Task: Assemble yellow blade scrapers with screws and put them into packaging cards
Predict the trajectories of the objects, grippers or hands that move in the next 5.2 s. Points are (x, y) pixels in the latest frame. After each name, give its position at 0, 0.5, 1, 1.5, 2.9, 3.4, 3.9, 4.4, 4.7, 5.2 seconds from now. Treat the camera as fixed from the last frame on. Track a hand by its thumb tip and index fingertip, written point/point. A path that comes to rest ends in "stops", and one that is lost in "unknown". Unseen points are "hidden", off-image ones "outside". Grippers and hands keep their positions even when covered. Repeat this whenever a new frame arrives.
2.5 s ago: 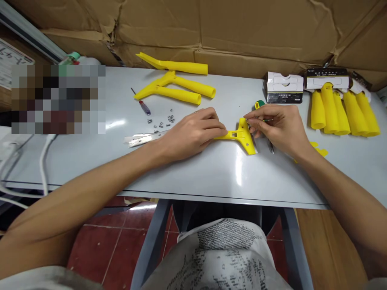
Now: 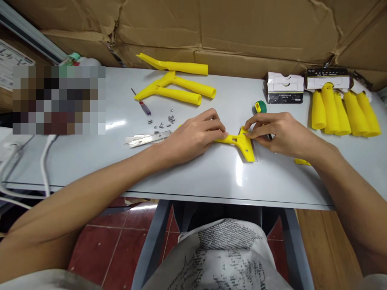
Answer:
yellow blade scraper: (230, 139) (229, 137) (225, 135) (222, 129) (223, 126) (222, 123) (221, 119) (219, 120) stops
left hand: (220, 134)/(226, 139) (220, 132)/(224, 139) (209, 122)/(220, 131) (211, 114)/(224, 117) (233, 133)/(238, 121) (234, 133)/(241, 112) (226, 129)/(233, 108) (221, 128)/(237, 112) (227, 133)/(241, 112) (230, 134)/(237, 110)
right hand: (254, 134)/(246, 143) (254, 136)/(243, 141) (249, 137)/(238, 134) (240, 122)/(249, 142) (232, 136)/(246, 117) (231, 134)/(243, 117) (234, 130)/(244, 112) (230, 133)/(246, 112) (232, 137)/(247, 115) (234, 138)/(246, 112)

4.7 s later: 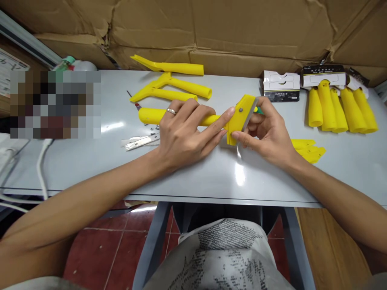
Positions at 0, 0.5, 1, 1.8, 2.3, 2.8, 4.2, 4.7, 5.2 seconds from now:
yellow blade scraper: (213, 120) (211, 120) (214, 128) (216, 125) (218, 130) stops
green and yellow screwdriver: (258, 112) (258, 112) (258, 112) (258, 112) (261, 117) (274, 89) (272, 89) stops
left hand: (223, 133)/(236, 112) (226, 134)/(232, 110) (231, 135)/(226, 121) (228, 129)/(225, 127) (229, 133)/(225, 134) (228, 133)/(220, 137) (231, 132)/(222, 136) stops
right hand: (226, 137)/(242, 114) (229, 139)/(241, 112) (233, 138)/(233, 118) (257, 119)/(241, 115) (249, 120)/(256, 97) (266, 99)/(289, 53) (264, 104)/(289, 56) (270, 110)/(289, 51) (280, 106)/(292, 57)

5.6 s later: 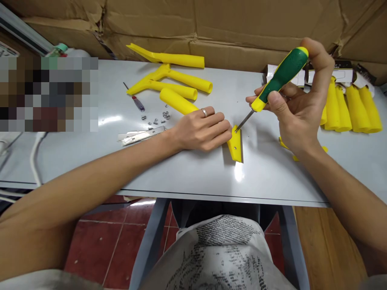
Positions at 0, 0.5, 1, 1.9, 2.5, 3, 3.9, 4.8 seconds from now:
yellow blade scraper: (218, 130) (218, 131) (218, 131) (219, 130) (217, 130) (218, 129) (219, 128) (218, 111)
left hand: (231, 127)/(220, 132) (230, 128)/(219, 133) (231, 129)/(220, 133) (230, 128)/(219, 133) (228, 128)/(217, 135) (226, 130)/(218, 134) (226, 129)/(219, 134) (221, 119)/(241, 100)
right hand: (286, 107)/(304, 48) (283, 113)/(306, 45) (287, 109)/(305, 44) (290, 110)/(312, 51) (298, 102)/(315, 51) unknown

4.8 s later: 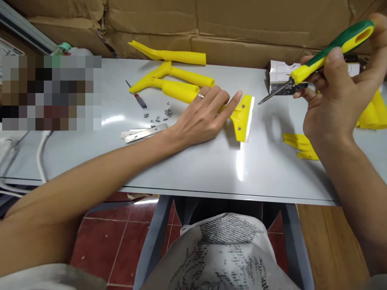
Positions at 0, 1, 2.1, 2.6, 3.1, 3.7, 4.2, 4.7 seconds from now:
yellow blade scraper: (221, 108) (228, 121) (233, 123) stops
green and yellow screwdriver: hidden (305, 62) (302, 67) (300, 69) (296, 70) (296, 72) (295, 73) (290, 75)
left hand: (224, 116)/(244, 96) (229, 122)/(241, 116) (223, 128)/(229, 116) stops

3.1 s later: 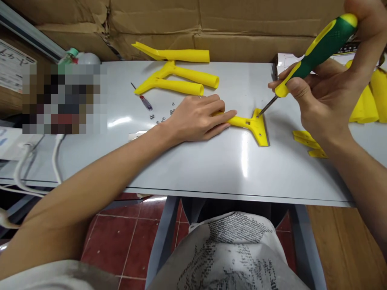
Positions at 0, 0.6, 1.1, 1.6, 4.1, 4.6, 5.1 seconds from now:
green and yellow screwdriver: (310, 62) (310, 64) (308, 66) (303, 68) (313, 63) (308, 66) (302, 68)
right hand: (288, 119)/(354, 4) (295, 125)/(358, 11) (287, 74)/(324, 13) (289, 80)/(344, 1) (297, 92)/(353, 23) (288, 108)/(353, 25) (296, 95)/(324, 12)

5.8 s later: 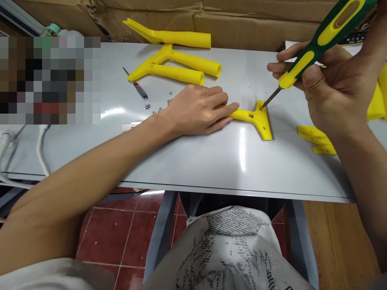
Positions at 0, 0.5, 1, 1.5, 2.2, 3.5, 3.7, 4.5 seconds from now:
green and yellow screwdriver: (319, 47) (318, 44) (322, 54) (322, 47) (339, 35) (324, 47) stops
right hand: (311, 69)/outside (304, 95)/outside (290, 100)/outside (300, 88)/outside (316, 97)/outside (310, 110)/outside (306, 95)/outside (299, 83)/outside

